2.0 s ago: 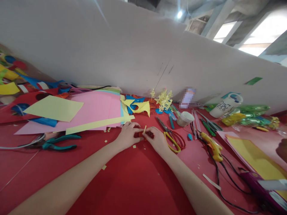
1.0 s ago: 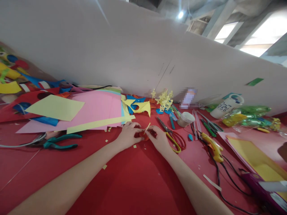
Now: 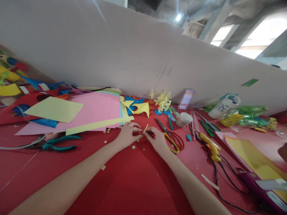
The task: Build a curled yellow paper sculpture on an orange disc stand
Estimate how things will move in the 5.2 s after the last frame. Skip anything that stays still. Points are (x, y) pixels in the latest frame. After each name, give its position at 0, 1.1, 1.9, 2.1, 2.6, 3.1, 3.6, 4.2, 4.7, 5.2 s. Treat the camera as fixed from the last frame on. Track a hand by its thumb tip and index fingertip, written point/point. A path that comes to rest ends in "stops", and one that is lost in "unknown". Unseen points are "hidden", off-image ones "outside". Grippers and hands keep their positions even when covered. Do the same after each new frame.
long yellow paper strip: (100, 124) (100, 124) (100, 124) (100, 124) (100, 124) (100, 124) (100, 124) (98, 125) (101, 125) (106, 138)
left hand: (142, 136)/(143, 133) (142, 133)/(144, 136) (141, 134)/(143, 137) (140, 134)/(143, 136) (141, 133)/(143, 135) (140, 134)/(144, 133) (137, 130)/(141, 129) (125, 123)/(128, 121) (110, 126)/(112, 123) (110, 140)/(112, 137)
right hand: (145, 133)/(144, 133) (145, 132)/(144, 134) (144, 132)/(145, 135) (144, 132)/(144, 134) (146, 135)/(145, 132) (150, 134)/(146, 133) (150, 135)/(147, 130) (142, 137)/(145, 132) (142, 135)/(149, 133) (137, 147)/(138, 144)

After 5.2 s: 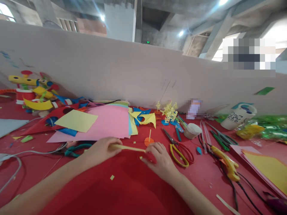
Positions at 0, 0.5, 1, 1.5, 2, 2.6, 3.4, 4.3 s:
long yellow paper strip: (117, 146) (118, 164) (117, 163) (117, 163) (117, 162) (117, 162) stops
left hand: (121, 149)/(122, 146) (123, 165)/(128, 165) (133, 165)/(137, 164) (133, 165)/(134, 167) (133, 164)/(132, 167) (129, 159)/(125, 164) (128, 159)/(132, 158) (138, 173)/(144, 165)
right hand: (145, 157)/(146, 154) (147, 168)/(145, 165) (148, 164)/(147, 160) (147, 168)/(148, 165) (148, 164)/(149, 167) (150, 160)/(154, 165) (150, 160)/(155, 165) (151, 157)/(155, 157)

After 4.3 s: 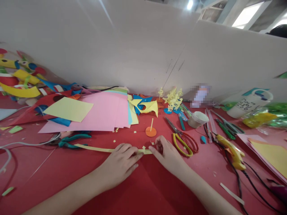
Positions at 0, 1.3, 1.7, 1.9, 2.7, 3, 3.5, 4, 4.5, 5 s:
long yellow paper strip: (115, 150) (121, 152) (120, 152) (119, 152) (117, 153) (116, 153) (116, 152) (116, 152) (128, 160) (128, 160)
left hand: (138, 164)/(144, 156) (123, 151)/(123, 152) (122, 151)/(120, 155) (122, 152)/(119, 156) (120, 151)/(113, 155) (119, 152)/(114, 155) (119, 155)/(133, 159) (117, 154)/(131, 158) (133, 161)/(136, 160) (120, 158)/(120, 161)
right hand: (151, 147)/(156, 147) (148, 154)/(144, 157) (148, 154)/(144, 157) (148, 154)/(145, 157) (147, 156)/(142, 156) (143, 164)/(136, 155) (142, 163)/(135, 156) (164, 156)/(164, 160) (142, 166)/(135, 167) (141, 167)/(134, 165)

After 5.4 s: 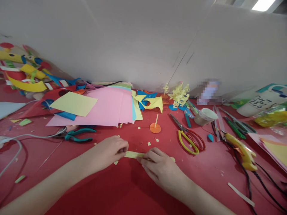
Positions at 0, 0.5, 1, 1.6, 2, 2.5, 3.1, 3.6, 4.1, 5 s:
long yellow paper strip: (131, 155) (131, 154) (133, 155) (142, 158) stops
left hand: (125, 151)/(123, 157) (124, 152)/(122, 156) (124, 152)/(122, 155) (125, 156)/(126, 159) (123, 154)/(120, 159) (122, 153)/(119, 157) (115, 153)/(114, 155) (113, 152)/(109, 153) (113, 152)/(109, 154) (107, 152)/(103, 151)
right hand: (144, 164)/(138, 162) (139, 168)/(133, 159) (152, 163)/(149, 163) (143, 167)/(136, 163) (142, 167)/(137, 166) (139, 171)/(131, 160) (136, 172)/(131, 159) (136, 171)/(130, 158) (127, 170)/(121, 156) (123, 170)/(117, 157)

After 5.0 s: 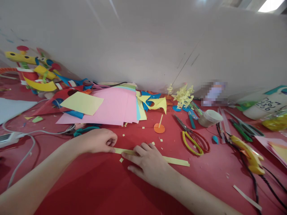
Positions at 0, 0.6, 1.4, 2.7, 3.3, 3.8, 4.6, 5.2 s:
long yellow paper strip: (146, 156) (145, 155) (147, 154) (148, 155) (148, 163) (153, 177) (149, 182) (152, 179)
left hand: (114, 149)/(109, 148) (109, 149)/(108, 148) (114, 141)/(114, 143) (147, 143)/(145, 140) (155, 157)/(154, 157) (163, 177)/(157, 176) (160, 172)/(149, 180) (164, 173)/(154, 172)
right hand: (129, 167)/(123, 154) (141, 169)/(134, 157) (174, 165)/(169, 153) (150, 155)/(153, 156) (159, 145)/(153, 149) (157, 151)/(156, 150) (163, 139)/(162, 141) (162, 140)/(161, 142)

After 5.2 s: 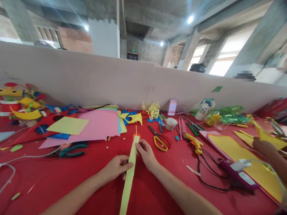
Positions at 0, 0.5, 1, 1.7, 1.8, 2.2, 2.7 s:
long yellow paper strip: (130, 173) (129, 161) (130, 159) (124, 123) (124, 121) (120, 118) (117, 116)
left hand: (137, 164)/(132, 169) (134, 162)/(130, 171) (132, 160)/(129, 170) (123, 118)/(122, 121) (124, 117)/(123, 119) (120, 113)/(120, 117) (121, 113)/(119, 121)
right hand: (136, 143)/(137, 146) (130, 148)/(132, 153) (132, 147)/(131, 150) (127, 125)/(129, 131) (129, 123)/(130, 130) (129, 127)/(130, 134) (140, 128)/(141, 133)

